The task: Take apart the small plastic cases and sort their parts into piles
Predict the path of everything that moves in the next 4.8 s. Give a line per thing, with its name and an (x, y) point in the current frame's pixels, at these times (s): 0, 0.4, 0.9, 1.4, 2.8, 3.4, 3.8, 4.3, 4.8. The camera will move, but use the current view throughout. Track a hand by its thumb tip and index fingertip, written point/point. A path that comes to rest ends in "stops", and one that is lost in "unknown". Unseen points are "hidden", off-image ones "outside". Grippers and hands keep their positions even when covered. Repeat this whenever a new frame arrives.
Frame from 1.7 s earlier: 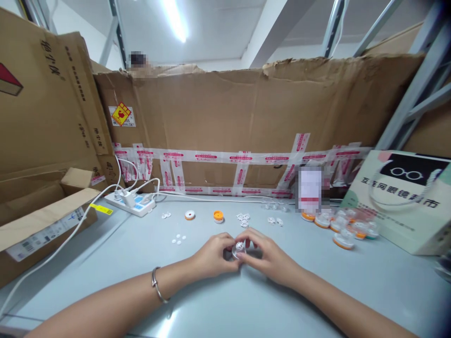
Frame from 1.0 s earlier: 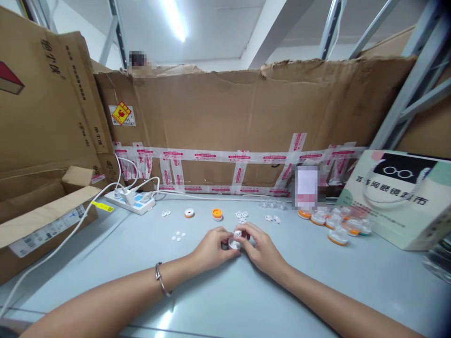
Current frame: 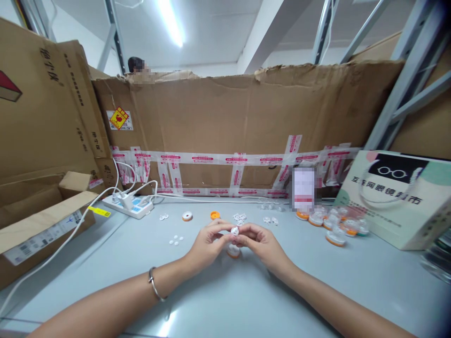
white lens holder stem: (235, 231) (234, 233) (236, 235) (236, 234) (223, 224) (231, 229) (233, 233) stops
white lens basket cap: hidden hidden hidden (239, 235) (247, 220) hidden hidden hidden hidden
left hand: (234, 235)/(240, 230) (233, 238)/(239, 230) (234, 239)/(238, 236) (232, 239)/(239, 237) (226, 223)/(228, 227) (233, 235)/(234, 230) (232, 235)/(235, 235) stops
right hand: (235, 237)/(236, 235) (238, 230)/(229, 231) (237, 233)/(226, 231) (237, 231)/(229, 233) (247, 219)/(246, 218) (232, 232)/(232, 230) (233, 229)/(230, 232) (235, 231)/(229, 232) (237, 231)/(232, 232)

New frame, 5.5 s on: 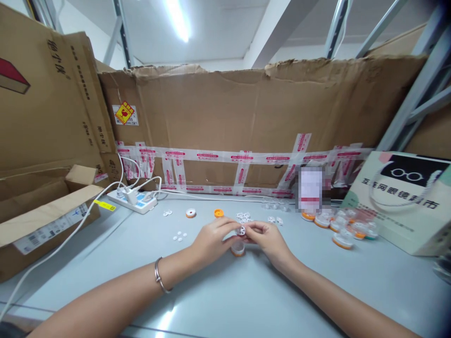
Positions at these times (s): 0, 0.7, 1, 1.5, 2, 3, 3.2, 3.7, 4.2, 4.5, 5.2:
white plastic cup: (238, 247) (238, 247) (238, 247) (238, 247) (238, 247) (238, 247) (238, 247) (238, 247) (238, 247) (239, 246) (241, 259)
orange plastic base: (238, 253) (238, 253) (238, 253) (238, 253) (238, 253) (238, 253) (238, 253) (238, 253) (238, 253) (239, 254) (239, 268)
white lens holder stem: (242, 230) (242, 229) (238, 228) (231, 219) (226, 219) (236, 226) (271, 208) (275, 218) hidden hidden hidden
white lens basket cap: hidden hidden (242, 227) (244, 221) (245, 214) hidden hidden hidden hidden hidden hidden
left hand: (238, 236)/(243, 228) (240, 233)/(242, 229) (239, 234)/(241, 227) (232, 225)/(233, 219) (229, 225)/(227, 219) (236, 231)/(237, 229) (234, 229)/(235, 227) (233, 229)/(234, 231) (232, 229)/(236, 229) (245, 261)/(243, 241) (243, 276)/(241, 245)
right hand: (241, 226)/(241, 230) (242, 227)/(241, 231) (242, 227)/(243, 230) (245, 221)/(249, 227) (246, 213)/(247, 216) (241, 224)/(241, 224) (270, 209)/(272, 208) (277, 217)/(276, 218) (279, 213)/(279, 216) (262, 230)/(259, 228) (241, 271)/(240, 257)

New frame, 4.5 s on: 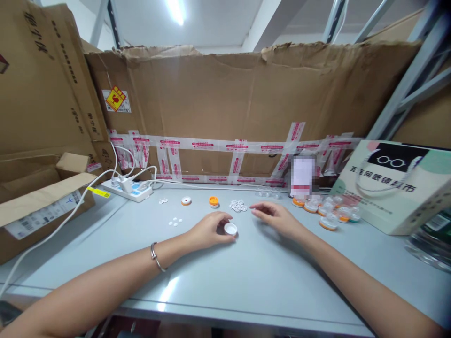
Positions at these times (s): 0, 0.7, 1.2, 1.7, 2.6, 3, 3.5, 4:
white plastic cup: (230, 228) (232, 239) (236, 223) (210, 202) (206, 202) stops
orange plastic base: (230, 235) (230, 247) stops
small white gear: hidden hidden (229, 244) (229, 244) (229, 244) (229, 242) (228, 244) (182, 218)
left hand: (235, 241)/(235, 223) (233, 253)/(232, 227) (230, 239)/(231, 219) (207, 209)/(209, 212) (212, 214)/(215, 216) (229, 246)/(231, 245) (225, 247)/(223, 251) (181, 220)/(184, 222)
right hand: (252, 212)/(250, 211) (231, 248)/(231, 237) (237, 232)/(235, 218) (242, 219)/(241, 208) (238, 237)/(236, 228) (230, 253)/(231, 244) (230, 255)/(231, 247) (232, 256)/(230, 246)

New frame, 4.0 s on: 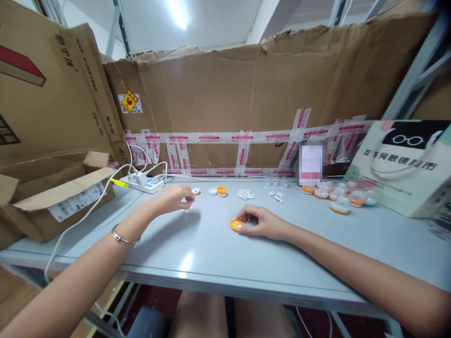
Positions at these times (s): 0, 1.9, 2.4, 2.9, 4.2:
small white gear: (239, 226) (240, 230) (185, 211) hidden hidden
left hand: (191, 202)/(194, 204) (242, 231)/(241, 232) (181, 207)/(182, 211) (200, 204)/(200, 207) (238, 232)/(231, 232)
right hand: (238, 231)/(237, 224) (238, 239)/(237, 230) (239, 240)/(236, 227) (239, 240)/(236, 227) (239, 241)/(241, 232)

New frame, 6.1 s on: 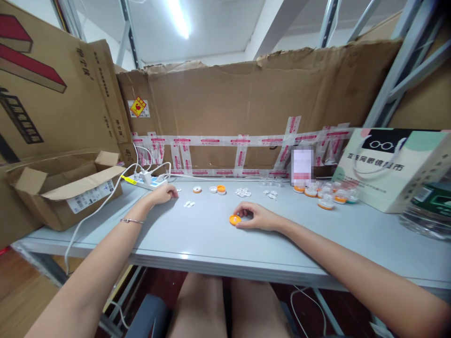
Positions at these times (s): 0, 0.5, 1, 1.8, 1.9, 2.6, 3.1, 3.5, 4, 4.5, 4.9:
orange plastic base: (235, 220) (235, 220) (238, 220) (224, 198) (218, 187) (192, 190) stops
white plastic gear disc: hidden hidden hidden (232, 220) (232, 220) (232, 220) (235, 220) (209, 185) (175, 188) hidden hidden
white and orange plastic case: (326, 204) (326, 204) (326, 204) (326, 204) (326, 204) (326, 204) (326, 204) (326, 204) (326, 204) (285, 208) (256, 211)
clear plastic lid: hidden hidden hidden hidden hidden (326, 196) (326, 196) (326, 196) (326, 196) (285, 201) (255, 204)
left hand: (170, 195)/(177, 198) (194, 195)/(198, 196) (235, 223)/(237, 221) (223, 203)/(223, 193) (212, 190)/(210, 183) (191, 187)/(192, 181) (236, 224)/(239, 224) (204, 188)/(207, 187) (174, 188)/(176, 187) (181, 176)/(181, 177) (218, 188)/(216, 186)
right hand: (236, 227)/(234, 218) (236, 226)/(234, 218) (236, 226)/(236, 218) (237, 228)/(233, 211) (237, 228)/(234, 212) (237, 216)/(235, 212) (239, 206)/(238, 209) (237, 207)/(238, 209) (245, 198)/(245, 201) unknown

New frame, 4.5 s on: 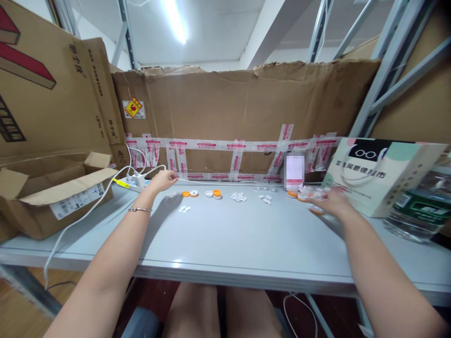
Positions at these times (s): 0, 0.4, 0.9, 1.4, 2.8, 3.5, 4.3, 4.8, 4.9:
white and orange plastic case: (283, 214) (254, 217) (232, 214) (233, 213) (232, 212) (236, 216) stops
clear plastic lid: (284, 207) (254, 210) (234, 206) (235, 196) hidden hidden hidden hidden hidden
white lens holder with baskets: hidden hidden hidden (234, 210) (234, 208) (239, 193) (237, 182) (236, 192) (236, 193)
left hand: (177, 180)/(177, 181) (216, 194)/(214, 191) (239, 222)/(228, 214) (239, 222)/(235, 216) (238, 219)/(237, 215) (240, 224)/(238, 215) (240, 185)/(241, 182) (233, 193)/(237, 192) (233, 195)/(237, 194)

